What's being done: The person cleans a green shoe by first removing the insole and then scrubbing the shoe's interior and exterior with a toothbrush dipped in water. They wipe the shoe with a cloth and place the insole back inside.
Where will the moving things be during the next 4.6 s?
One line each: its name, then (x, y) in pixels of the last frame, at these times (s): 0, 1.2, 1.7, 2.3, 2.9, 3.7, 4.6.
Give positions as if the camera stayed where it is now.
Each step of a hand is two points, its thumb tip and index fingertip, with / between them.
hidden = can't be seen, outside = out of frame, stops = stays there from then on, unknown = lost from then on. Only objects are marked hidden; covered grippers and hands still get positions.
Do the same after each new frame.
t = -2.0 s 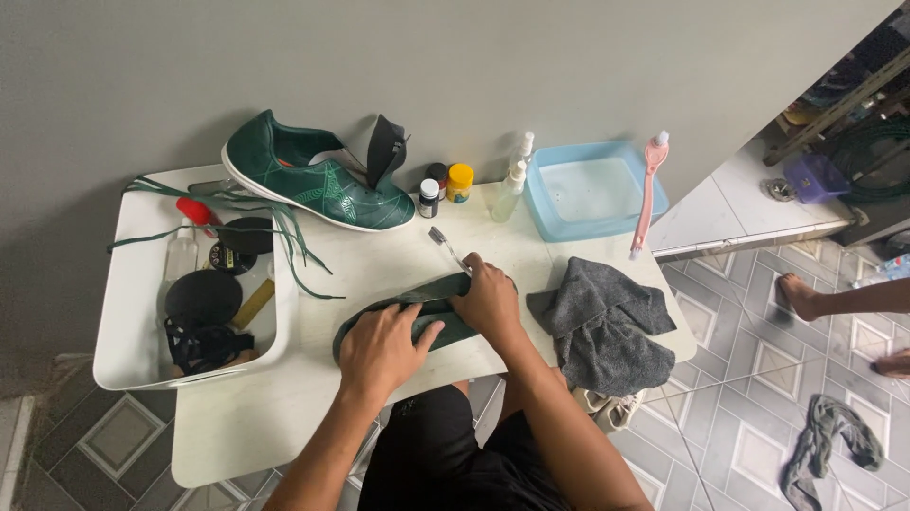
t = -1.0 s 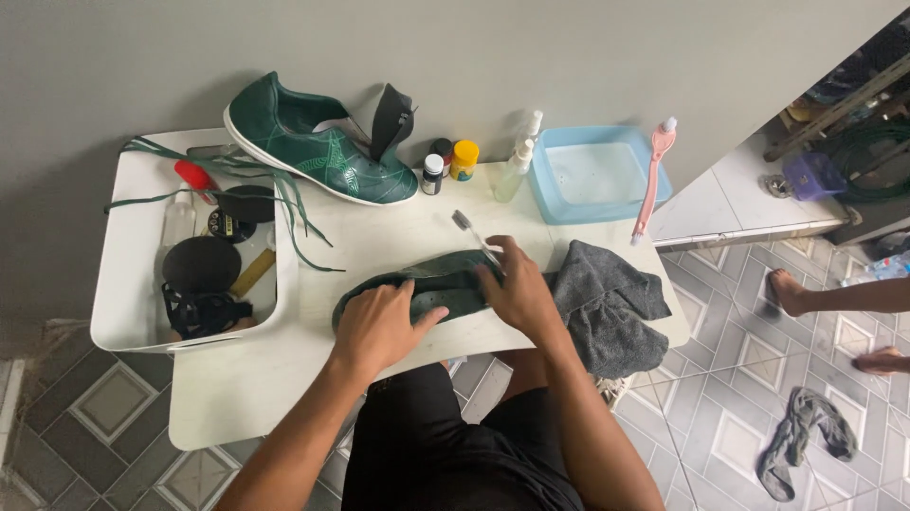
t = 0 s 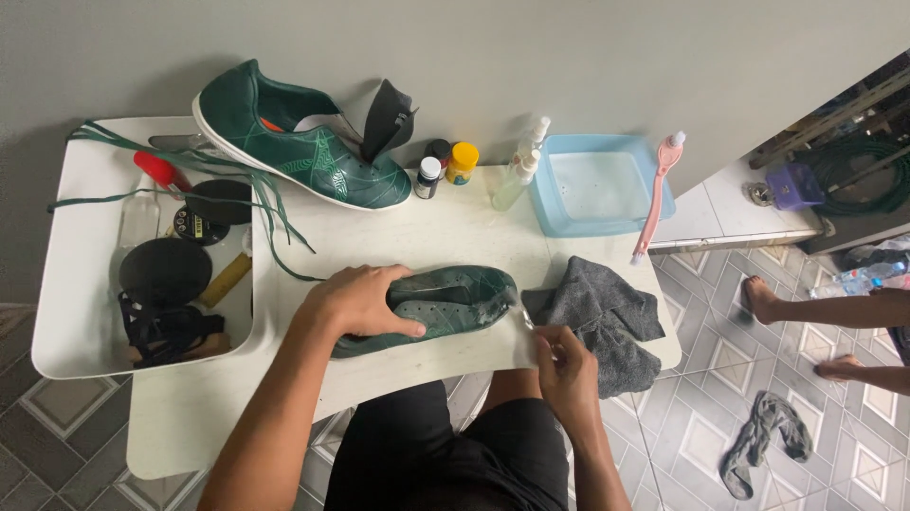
green shoe without laces: (415, 307) (407, 292) (407, 293) (410, 292) (422, 309) (430, 328) (431, 329)
clear-handled toothbrush: (533, 328) (512, 325) (526, 310) (510, 316) (522, 322) (530, 304) (514, 327)
left hand: (423, 333)/(408, 271) (402, 299)/(393, 270) (407, 301)/(398, 264) (410, 303)/(402, 259) (420, 339)/(409, 272) (428, 367)/(417, 293) (433, 372)/(417, 296)
right hand: (533, 343)/(529, 342) (525, 335)/(521, 332) (533, 327)/(529, 320) (527, 327)/(522, 320) (533, 332)/(531, 333) (531, 324)/(527, 325) (527, 336)/(522, 335)

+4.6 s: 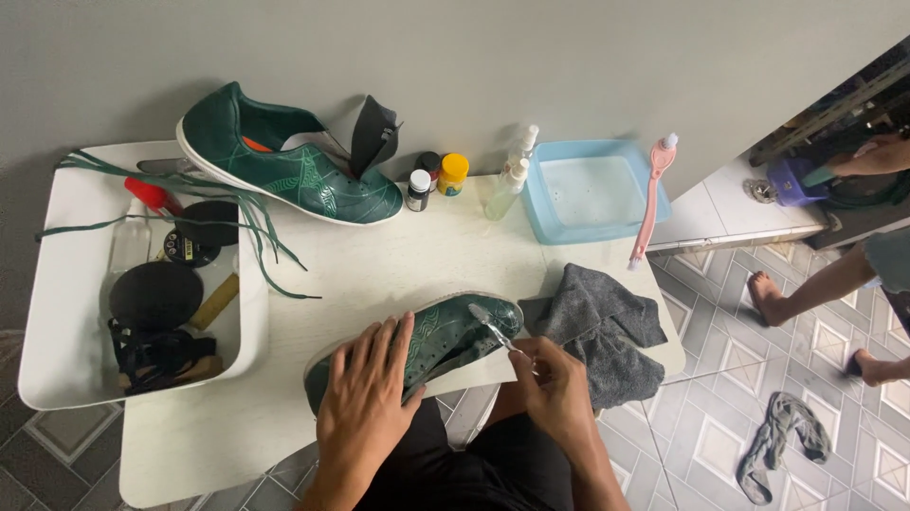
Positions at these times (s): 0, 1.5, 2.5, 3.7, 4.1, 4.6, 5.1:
green shoe without laces: (422, 348) (416, 325) stops
clear-handled toothbrush: (506, 342) (515, 320) (522, 320) (514, 346) (524, 341) (528, 337) (525, 329)
left hand: (427, 391)/(406, 315) (414, 363)/(397, 288) stops
right hand: (520, 350)/(515, 349) (525, 321)/(517, 319) (532, 332)/(523, 332) (526, 359)/(527, 366) (530, 359)/(526, 359) (529, 356)/(528, 355) (528, 345)/(522, 344)

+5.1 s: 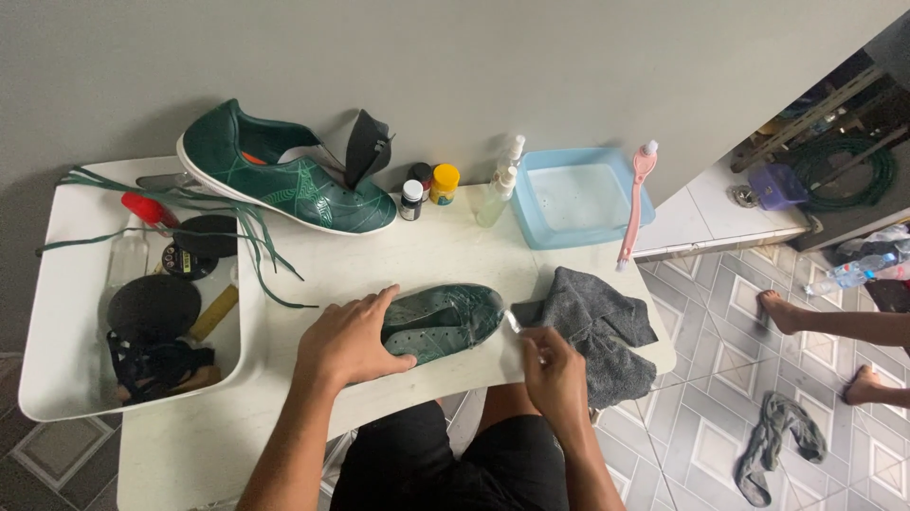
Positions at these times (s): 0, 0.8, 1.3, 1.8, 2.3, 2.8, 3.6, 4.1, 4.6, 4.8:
green shoe without laces: (408, 326) (414, 341) (413, 342) (414, 344) (411, 337) (412, 331) (406, 332) (399, 323) stops
clear-handled toothbrush: (519, 331) (506, 317) (501, 311) (503, 311) (499, 319) (509, 319) (506, 359) (505, 350) (508, 338) (522, 319)
left hand: (412, 363)/(396, 288) (420, 383)/(402, 303) (423, 389)/(403, 306) (423, 389)/(404, 306) (421, 377)/(400, 293) (419, 370)/(398, 291) (407, 358)/(395, 298) (396, 335)/(391, 292) (392, 327)/(390, 288) (393, 326)/(391, 287)
right hand: (523, 346)/(517, 345) (507, 331)/(503, 330) (501, 326)/(496, 328) (505, 330)/(501, 330) (500, 334)/(495, 332) (515, 337)/(510, 334) (522, 362)/(518, 365) (520, 360)/(516, 359) (520, 351)/(513, 349) (528, 344)/(522, 347)

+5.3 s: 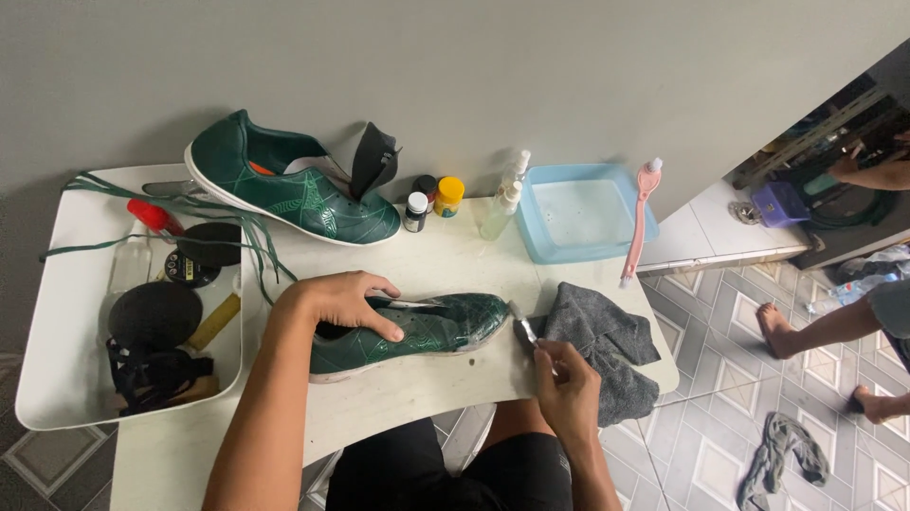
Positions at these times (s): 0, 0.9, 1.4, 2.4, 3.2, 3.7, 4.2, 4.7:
green shoe without laces: (405, 331) (402, 328) (405, 329) (402, 329) (411, 351) (411, 353) (409, 343) (409, 336)
clear-handled toothbrush: (530, 335) (572, 211) (564, 290) (515, 344) (500, 370) (499, 372) (511, 371) (509, 361)
left hand: (397, 337)/(397, 297) (401, 340)/(393, 296) (401, 338)/(396, 295) (395, 334)/(395, 294) (408, 386)/(396, 311) (407, 381)/(397, 312) (398, 352)/(398, 304) (398, 341)/(400, 300)
right hand: (533, 359)/(525, 356) (581, 220)/(577, 215) (578, 299)/(575, 292) (526, 356)/(524, 362) (515, 365)/(514, 368) (515, 369)/(517, 374) (528, 374)/(524, 381) (525, 371)/(523, 379)

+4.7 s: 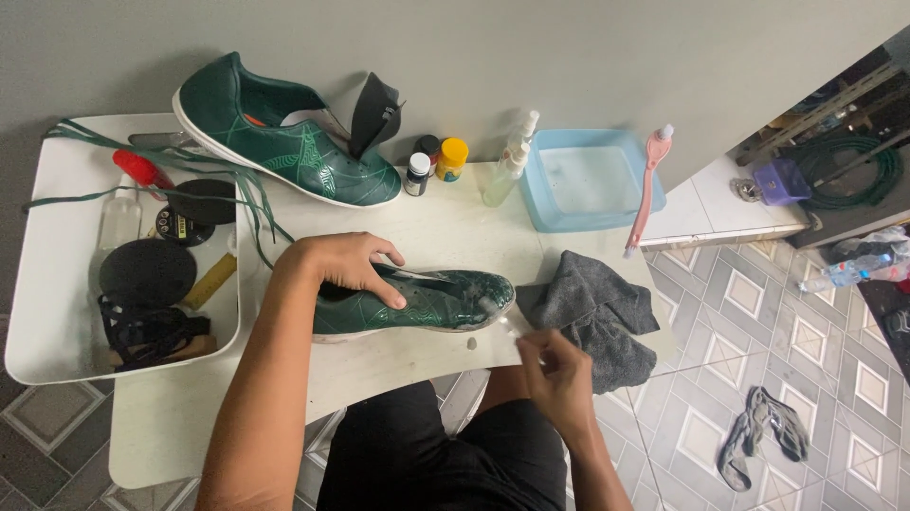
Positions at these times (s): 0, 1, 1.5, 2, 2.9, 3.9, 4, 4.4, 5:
green shoe without laces: (409, 302) (404, 292) (404, 291) (405, 294) (416, 314) stops
clear-handled toothbrush: (510, 329) (528, 306) (529, 299) (524, 304) (509, 320) (514, 312) (526, 315) (509, 337) (526, 315)
left hand: (399, 307)/(400, 267) (402, 298)/(394, 260) (400, 295)/(393, 259) (399, 298)/(395, 261) (415, 340)/(403, 279) (418, 355)/(407, 277) (417, 351)/(408, 274) (415, 345)/(405, 273) (415, 343)/(401, 273)
right hand: (527, 340)/(524, 347) (533, 322)/(530, 323) (522, 315)/(520, 314) (529, 318)/(524, 320) (516, 324)/(517, 327) (523, 324)/(521, 327) (532, 332)/(528, 335) (522, 337)/(529, 347) (531, 327)/(530, 329)

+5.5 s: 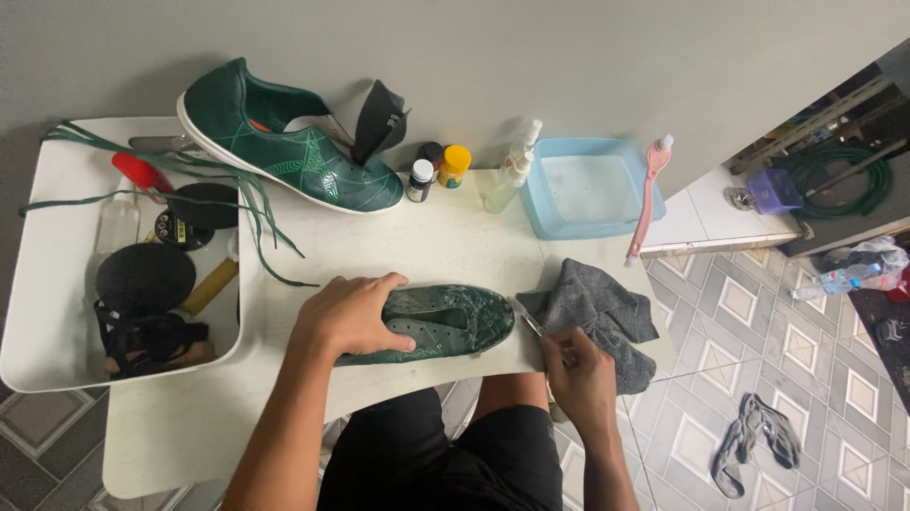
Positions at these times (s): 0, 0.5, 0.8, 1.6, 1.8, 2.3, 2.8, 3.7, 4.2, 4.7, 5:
clear-handled toothbrush: (535, 326) (527, 337) (522, 354) (524, 340) (521, 318) (503, 312) (522, 248) stops
dark gray cleaning cloth: (596, 321) (596, 321) (596, 321) (596, 321) (596, 321) (596, 321) (596, 321) (600, 333) (569, 319) (570, 326) (575, 331)
left hand: (414, 349)/(403, 282) (416, 345)/(403, 283) (414, 344)/(403, 285) (415, 344)/(400, 285) (420, 347)/(400, 283) (417, 364)/(409, 291) (411, 337)/(389, 270) (406, 335)/(385, 268) (411, 333)/(385, 268) (408, 331)/(385, 264) (413, 331)/(390, 260)
right hand: (540, 349)/(539, 352) (531, 360)/(531, 369) (525, 368)/(528, 378) (531, 353)/(531, 363) (523, 328)/(523, 335) (510, 323)/(514, 330) (535, 269)/(536, 246) (582, 332)/(572, 321) (463, 284)/(459, 262) (492, 327)/(475, 310) (510, 345)/(506, 330)

